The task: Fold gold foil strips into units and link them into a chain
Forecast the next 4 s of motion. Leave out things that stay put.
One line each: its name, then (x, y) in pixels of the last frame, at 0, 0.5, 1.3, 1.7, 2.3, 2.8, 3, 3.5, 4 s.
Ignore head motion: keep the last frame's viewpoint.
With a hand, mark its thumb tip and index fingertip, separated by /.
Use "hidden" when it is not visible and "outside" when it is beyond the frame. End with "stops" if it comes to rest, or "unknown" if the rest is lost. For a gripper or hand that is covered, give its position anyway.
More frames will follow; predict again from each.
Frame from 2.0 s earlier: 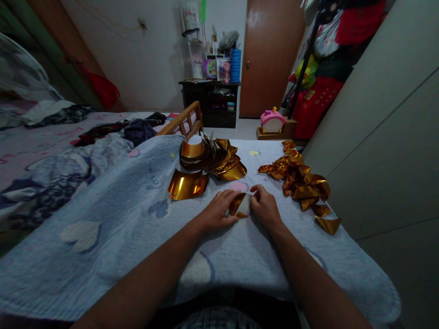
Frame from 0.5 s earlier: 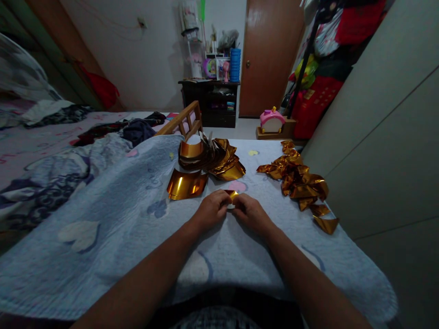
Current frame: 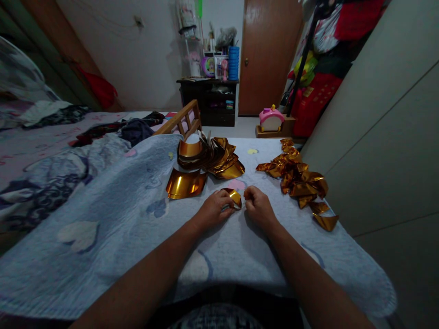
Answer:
right hand: (248, 204)/(244, 200) (245, 208)/(237, 208) (239, 208)/(236, 206) (243, 203)/(237, 204) (239, 205)/(237, 205) (240, 206)/(236, 205) (241, 204)/(236, 203) (237, 205)/(235, 204) (237, 204)/(235, 203)

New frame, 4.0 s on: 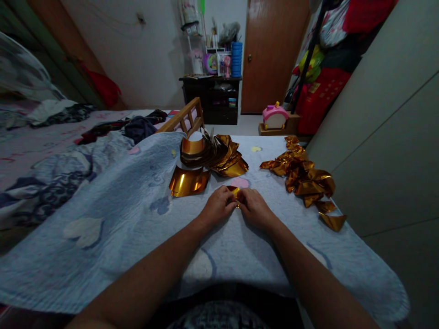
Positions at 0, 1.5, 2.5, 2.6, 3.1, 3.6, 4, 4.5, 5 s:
left hand: (236, 204)/(235, 205) (231, 206)/(236, 204) (232, 203)/(237, 203) (234, 202)/(237, 203) (222, 198)/(225, 194) (225, 198)/(227, 199) (227, 199)/(230, 201) stops

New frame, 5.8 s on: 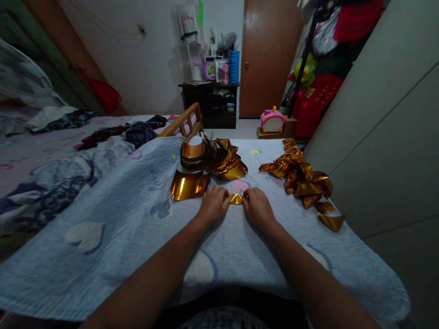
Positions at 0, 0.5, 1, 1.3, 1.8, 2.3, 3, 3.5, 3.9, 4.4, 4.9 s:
left hand: (229, 199)/(228, 199) (231, 198)/(231, 198) (236, 200)/(232, 206) (238, 201)/(232, 207) (237, 201)/(231, 208) (234, 198)/(231, 206) (229, 194)/(225, 203) (229, 192)/(224, 202) (231, 193)/(230, 189) (230, 194)/(233, 192) (234, 194)/(235, 193)
right hand: (244, 198)/(243, 198) (244, 198)/(243, 198) (240, 200)/(242, 203) (238, 204)/(242, 206) (239, 203)/(244, 207) (244, 199)/(246, 206) (246, 196)/(247, 204) (247, 193)/(247, 202) (247, 194)/(247, 202) (247, 194)/(247, 202) (240, 201)/(242, 189)

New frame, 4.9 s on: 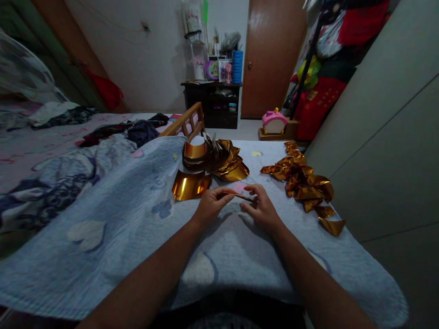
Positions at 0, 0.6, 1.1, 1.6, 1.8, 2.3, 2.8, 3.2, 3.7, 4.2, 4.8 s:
folded gold foil piece: (238, 196) (237, 202) (236, 205) (235, 200) (234, 199) (233, 197) (234, 197) (236, 199) (236, 196) (238, 194) (237, 199)
left hand: (235, 196)/(236, 194) (235, 199)/(238, 200) (234, 198)/(234, 204) (228, 191)/(227, 197) (227, 190)/(226, 197) (225, 188)/(224, 195) (227, 190)/(225, 196) (229, 192)/(229, 193) (232, 195)/(234, 190) (231, 193)/(233, 191) (228, 195)/(229, 195)
right hand: (241, 203)/(244, 191) (237, 202)/(239, 207) (239, 203)/(237, 207) (241, 199)/(240, 206) (242, 198)/(240, 204) (244, 197)/(242, 202) (243, 200)/(241, 194) (244, 198)/(243, 196) (246, 197)/(244, 194) (248, 199)/(248, 192) (248, 207)/(246, 201)

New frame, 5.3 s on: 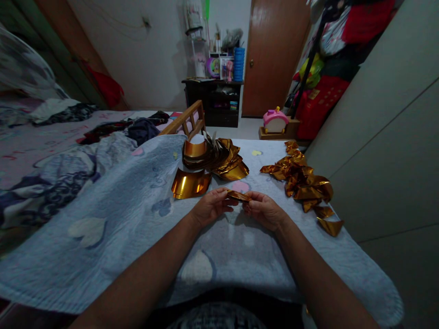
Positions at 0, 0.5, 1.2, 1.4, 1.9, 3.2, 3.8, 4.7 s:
left hand: (229, 194)/(231, 194) (231, 196)/(233, 195) (231, 196)/(230, 196) (232, 196)/(229, 196) (231, 197)/(229, 195) (233, 197)/(230, 198) (234, 196)/(230, 197) (232, 202)/(235, 200)
right hand: (248, 204)/(244, 199) (250, 202)/(247, 200) (249, 203)/(247, 200) (249, 204)/(247, 201) (246, 203)/(247, 200) (246, 202)/(248, 198) (246, 200)/(248, 196) (254, 189)/(252, 188)

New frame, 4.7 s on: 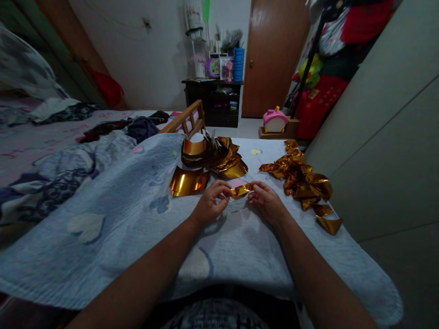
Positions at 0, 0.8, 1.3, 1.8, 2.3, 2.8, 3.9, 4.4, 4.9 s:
folded gold foil piece: (240, 191) (242, 193) (264, 178) (288, 175) hidden hidden hidden hidden hidden
left hand: (230, 200)/(233, 198) (231, 202)/(239, 200) (230, 200)/(235, 182) (230, 202)/(237, 186) (229, 202)/(237, 189) (228, 201)/(235, 191) (209, 188)/(207, 178) (198, 176)/(203, 173) (202, 179)/(200, 170)
right hand: (252, 186)/(251, 185) (250, 189)/(252, 189) (265, 184)/(269, 182) (286, 178)/(291, 178) (290, 178)/(290, 175) (280, 177)/(277, 175) (275, 179)/(278, 175) (282, 179)/(286, 176) (281, 179)/(286, 175)

